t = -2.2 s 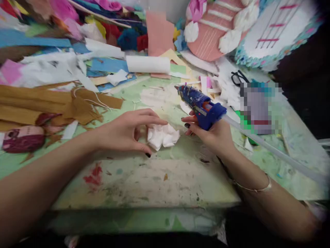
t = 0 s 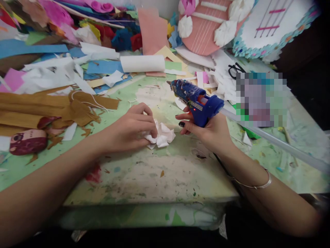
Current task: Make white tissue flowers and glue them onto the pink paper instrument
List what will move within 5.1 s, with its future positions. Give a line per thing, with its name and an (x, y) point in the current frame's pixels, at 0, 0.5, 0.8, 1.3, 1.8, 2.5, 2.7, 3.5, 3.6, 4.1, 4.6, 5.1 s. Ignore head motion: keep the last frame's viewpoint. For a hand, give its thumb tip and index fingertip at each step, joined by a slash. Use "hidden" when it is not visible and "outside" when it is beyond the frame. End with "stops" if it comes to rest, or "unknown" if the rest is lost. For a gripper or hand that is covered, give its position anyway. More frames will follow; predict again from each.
blue hot glue gun: (197, 102) (199, 102) (200, 101) (201, 101) (211, 94) (216, 91) (217, 90) (203, 116) stops
left hand: (152, 136)/(155, 139) (156, 138)/(156, 144) (158, 138)/(156, 129) (155, 133)/(159, 136) (150, 133)/(158, 139) (160, 138)/(160, 122) (160, 142)/(165, 119) (162, 141)/(164, 121) (162, 139)/(163, 121) (156, 135)/(156, 128) (159, 132)/(160, 129) (162, 132)/(163, 129)
right hand: (180, 122)/(184, 114) (180, 122)/(184, 111) (182, 122)/(186, 111) (181, 121)/(185, 111) (192, 113)/(195, 112) unknown

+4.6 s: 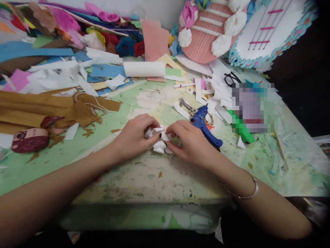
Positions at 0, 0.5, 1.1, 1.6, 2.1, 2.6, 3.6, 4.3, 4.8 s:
left hand: (158, 134)/(159, 131) (161, 134)/(162, 131) (160, 134)/(164, 135) (155, 137)/(164, 133) (157, 138)/(162, 132) (157, 148)/(165, 130) (159, 142)/(164, 131) (160, 143)/(164, 126) (152, 134)/(158, 128)
right hand: (168, 140)/(167, 137) (170, 141)/(171, 142) (170, 143)/(174, 142) (169, 143)/(170, 139) (167, 145)/(165, 140) (170, 142)/(165, 144) (181, 132)/(174, 134) (202, 124)/(217, 127) (204, 132)/(213, 133)

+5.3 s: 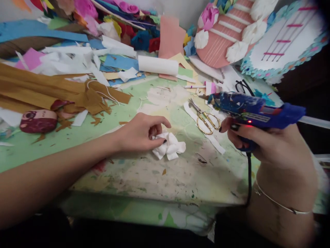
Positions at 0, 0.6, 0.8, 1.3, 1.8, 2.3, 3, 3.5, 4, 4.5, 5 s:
blue hot glue gun: (253, 116) (207, 157) (199, 158) (197, 156) (198, 155) (198, 156) (218, 153) (218, 156) (223, 158) (225, 159) (214, 158)
white tissue flower: (168, 145) (164, 155) (164, 156) (164, 156) (165, 155) stops
left hand: (161, 139)/(169, 131) (160, 146)/(164, 143) (159, 145)/(164, 143) (164, 142)/(171, 144) (164, 141)/(171, 142) (164, 141)/(170, 143) (162, 140)/(168, 143) (162, 140)/(171, 142) (161, 143)/(172, 148) (160, 143)/(175, 150) (166, 144)/(176, 148)
right hand: (233, 127)/(231, 128) (209, 170)/(217, 169) (203, 170)/(209, 169) (200, 167)/(211, 166) (200, 167)/(208, 167) (202, 167)/(211, 166) (216, 169)/(221, 163) (216, 171)/(225, 162) (219, 173)/(228, 167) (220, 173)/(234, 170) unknown

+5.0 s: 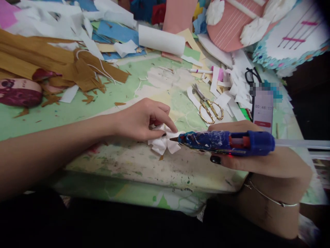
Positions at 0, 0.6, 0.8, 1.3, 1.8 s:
blue hot glue gun: (222, 143) (209, 143) (210, 142) (206, 141) (204, 142)
left hand: (165, 129)/(175, 134) (166, 123)/(169, 129) stops

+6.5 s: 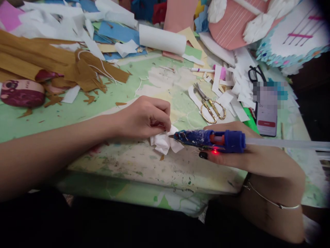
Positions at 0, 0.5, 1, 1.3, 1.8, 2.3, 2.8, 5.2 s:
blue hot glue gun: (210, 141) (209, 139) (207, 139) (207, 140) (207, 141) (207, 141) (207, 142) (240, 127)
white tissue flower: (166, 141) (166, 140) (166, 140) (166, 139) (166, 140) (166, 140) (166, 139) (171, 135)
left hand: (167, 126)/(168, 133) (167, 125)/(168, 133) (166, 125)/(168, 133) (165, 125)/(174, 129) (165, 126)/(175, 129) (169, 127)/(174, 129) (162, 126)/(176, 128) (159, 138)/(154, 140)
right hand: (204, 154)/(212, 155) (203, 154)/(210, 152) (201, 153)/(206, 152) (201, 153)/(208, 154) (202, 156)/(209, 155) (204, 158)/(210, 156) (206, 159)/(208, 157) (224, 144)/(229, 144)

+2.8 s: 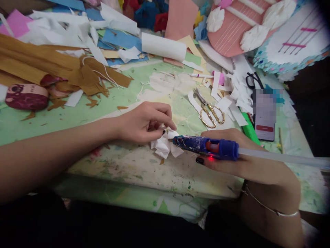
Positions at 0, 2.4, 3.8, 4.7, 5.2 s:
blue hot glue gun: (207, 147) (239, 133) (230, 130) (234, 126) (233, 130)
white tissue flower: (166, 143) (171, 139) (173, 139) (174, 134) (174, 136)
left hand: (163, 130)/(177, 133) (159, 142)/(154, 144) (171, 145)/(157, 144) (167, 132)/(171, 133) (170, 135)/(171, 133)
right hand: (205, 163)/(208, 161) (223, 149)/(228, 149) (217, 146)/(219, 139) (221, 142)/(222, 143) (222, 147)/(219, 143)

